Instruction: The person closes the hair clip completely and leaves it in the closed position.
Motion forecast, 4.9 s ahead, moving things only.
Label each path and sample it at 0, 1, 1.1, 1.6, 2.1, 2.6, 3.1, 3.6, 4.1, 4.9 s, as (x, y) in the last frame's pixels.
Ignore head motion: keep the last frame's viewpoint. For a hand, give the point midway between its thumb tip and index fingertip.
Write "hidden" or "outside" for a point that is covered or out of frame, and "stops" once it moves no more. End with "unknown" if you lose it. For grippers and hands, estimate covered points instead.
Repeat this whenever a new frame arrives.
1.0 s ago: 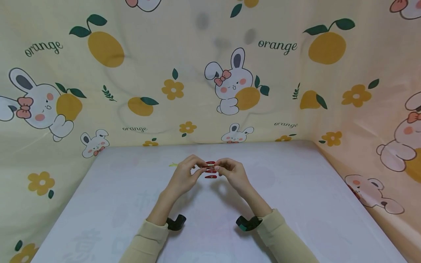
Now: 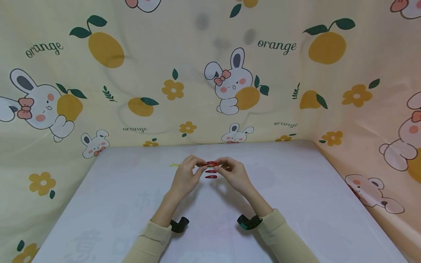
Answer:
red snap hair clip: (210, 165) (211, 173) (211, 174) (211, 177) (212, 180) stops
left hand: (210, 166) (211, 175) (211, 176) (211, 180) (212, 182) (212, 183) (211, 183) (211, 177) (203, 163) (184, 156)
right hand: (219, 165) (219, 174) (219, 175) (219, 179) (219, 182) (219, 183) (219, 183) (220, 173) (219, 159) (205, 158)

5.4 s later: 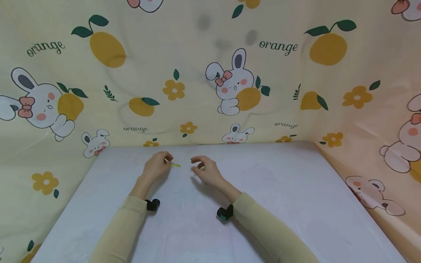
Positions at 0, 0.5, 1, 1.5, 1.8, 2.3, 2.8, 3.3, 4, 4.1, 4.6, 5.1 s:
yellow snap hair clip: (175, 165) (175, 165) (177, 164) (177, 162) (179, 160) (183, 157) (191, 155) (201, 160) (207, 167) stops
left hand: (175, 161) (174, 166) (175, 165) (175, 164) (177, 162) (182, 160) (190, 159) (199, 159) (208, 168) stops
right hand: (195, 164) (190, 164) (186, 164) (186, 164) (187, 161) (192, 157) (200, 156) (208, 160) (216, 168) stops

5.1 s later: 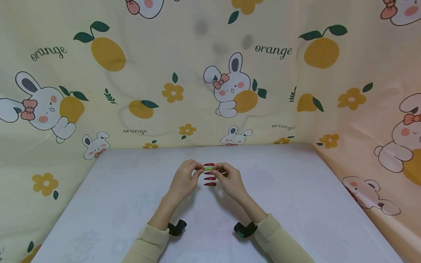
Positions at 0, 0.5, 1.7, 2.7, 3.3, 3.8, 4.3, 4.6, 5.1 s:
yellow snap hair clip: (208, 169) (208, 171) (208, 173) (209, 171) (210, 170) (211, 170) (212, 175) (212, 179) (213, 185)
left hand: (207, 170) (206, 171) (207, 173) (210, 172) (209, 171) (210, 171) (211, 176) (212, 180) (211, 185)
right hand: (216, 170) (215, 172) (215, 173) (217, 171) (217, 169) (218, 171) (219, 175) (220, 179) (220, 186)

